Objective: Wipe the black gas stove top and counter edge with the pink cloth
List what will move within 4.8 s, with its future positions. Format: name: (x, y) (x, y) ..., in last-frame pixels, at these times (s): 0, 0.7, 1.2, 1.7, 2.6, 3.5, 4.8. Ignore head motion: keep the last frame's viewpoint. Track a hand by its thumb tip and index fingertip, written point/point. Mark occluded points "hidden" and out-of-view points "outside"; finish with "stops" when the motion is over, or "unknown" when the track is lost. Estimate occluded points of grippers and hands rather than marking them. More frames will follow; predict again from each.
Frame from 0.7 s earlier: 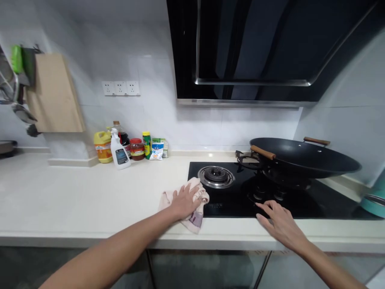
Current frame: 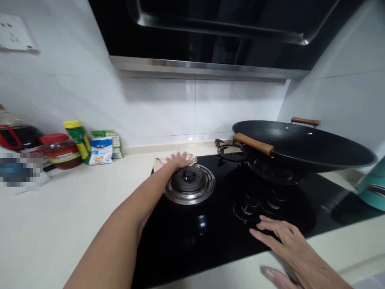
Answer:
pink cloth: (176, 161) (222, 171) (212, 195) (165, 208) (179, 268) (213, 220) outside
left hand: (194, 160)/(186, 153) (247, 181)/(232, 166) (242, 210)/(231, 190) (186, 222)/(184, 195) outside/(215, 247) (256, 244)/(238, 207) outside
right hand: (268, 270)/(252, 234) (267, 263)/(251, 233) (267, 258)/(253, 234) (268, 260)/(254, 235) (272, 247)/(259, 233) (284, 235)/(271, 232) (281, 234)/(274, 231)

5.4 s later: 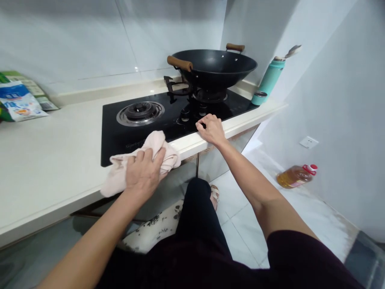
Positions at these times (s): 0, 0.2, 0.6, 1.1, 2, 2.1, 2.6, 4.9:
pink cloth: (143, 163) (160, 155) (168, 150) (171, 144) (184, 140) (187, 137) (218, 125) (166, 110)
left hand: (164, 169)/(163, 149) (177, 163)/(179, 143) (184, 161)/(187, 141) (167, 169)/(169, 152) (38, 192)/(43, 186) (30, 195)/(36, 189) (33, 195)/(43, 189) (21, 199)/(33, 193)
right hand: (197, 123)/(198, 126) (197, 123)/(198, 126) (200, 117)/(196, 120) (153, 168)/(152, 144) (169, 135)/(171, 132) (179, 133)/(180, 130) (209, 116)/(209, 114) (157, 113)/(159, 110)

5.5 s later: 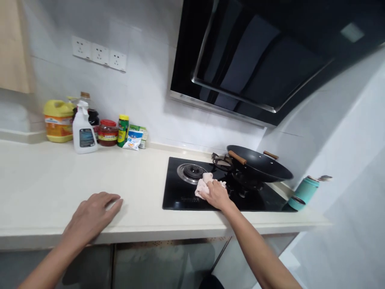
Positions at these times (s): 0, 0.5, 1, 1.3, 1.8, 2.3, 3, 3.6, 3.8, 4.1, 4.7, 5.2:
pink cloth: (208, 186) (246, 204) (249, 191) (251, 191) (248, 208) (230, 185) (210, 192) (268, 207) (264, 209) (225, 205) (144, 215) (169, 222)
right hand: (201, 193)/(208, 186) (248, 211)/(250, 207) (247, 186)/(249, 183) (249, 185)/(252, 184) (244, 196)/(246, 196) (223, 178)/(229, 177) (204, 197)/(206, 186) (258, 204)/(263, 198) (252, 204)/(258, 196) (218, 208)/(219, 194) (141, 222)/(142, 198) (162, 236)/(166, 207)

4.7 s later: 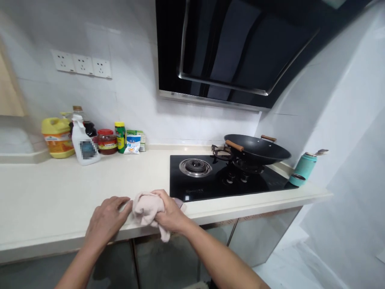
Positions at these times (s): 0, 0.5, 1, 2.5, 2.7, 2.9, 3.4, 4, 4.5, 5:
pink cloth: (153, 211) (177, 214) (259, 195) (213, 171) (206, 177) (194, 187) (161, 210) (219, 191) (192, 186) (170, 199)
right hand: (151, 217)/(149, 196) (173, 227)/(172, 201) (257, 198)/(259, 184) (215, 175)/(214, 167) (209, 183)/(207, 173) (198, 192)/(194, 180) (165, 210)/(162, 199) (223, 182)/(223, 172) (185, 185)/(192, 169) (163, 203)/(164, 182)

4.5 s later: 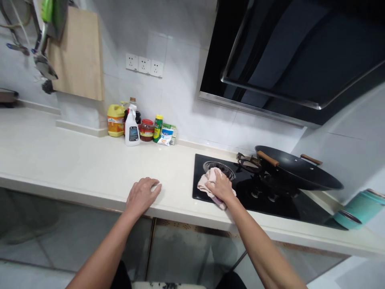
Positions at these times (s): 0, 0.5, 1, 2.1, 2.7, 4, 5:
pink cloth: (214, 186) (193, 192) (244, 207) (267, 188) (264, 186) (240, 177) (268, 184)
right hand: (207, 183)/(216, 170) (187, 194)/(190, 175) (246, 210)/(243, 192) (260, 184)/(258, 179) (263, 194)/(266, 190) (242, 179)/(240, 170) (270, 185)/(269, 182)

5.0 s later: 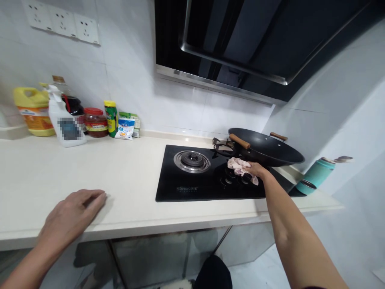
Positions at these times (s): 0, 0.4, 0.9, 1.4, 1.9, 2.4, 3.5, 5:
pink cloth: (241, 169) (253, 173) (257, 190) (190, 203) (121, 227) (240, 209) (116, 223) (153, 201)
left hand: (104, 196)/(103, 197) (103, 195)/(103, 196) (104, 195)/(106, 194) (103, 196)/(106, 195) (101, 194)/(102, 194) (103, 193)/(103, 194) (92, 209)/(101, 205) (157, 215)/(165, 191)
right hand: (242, 169)/(242, 166) (253, 173)/(255, 172) (260, 192)/(264, 187) (196, 206)/(195, 193) (126, 235)/(128, 209) (247, 206)/(244, 200) (117, 217)/(124, 202) (203, 190)/(203, 184)

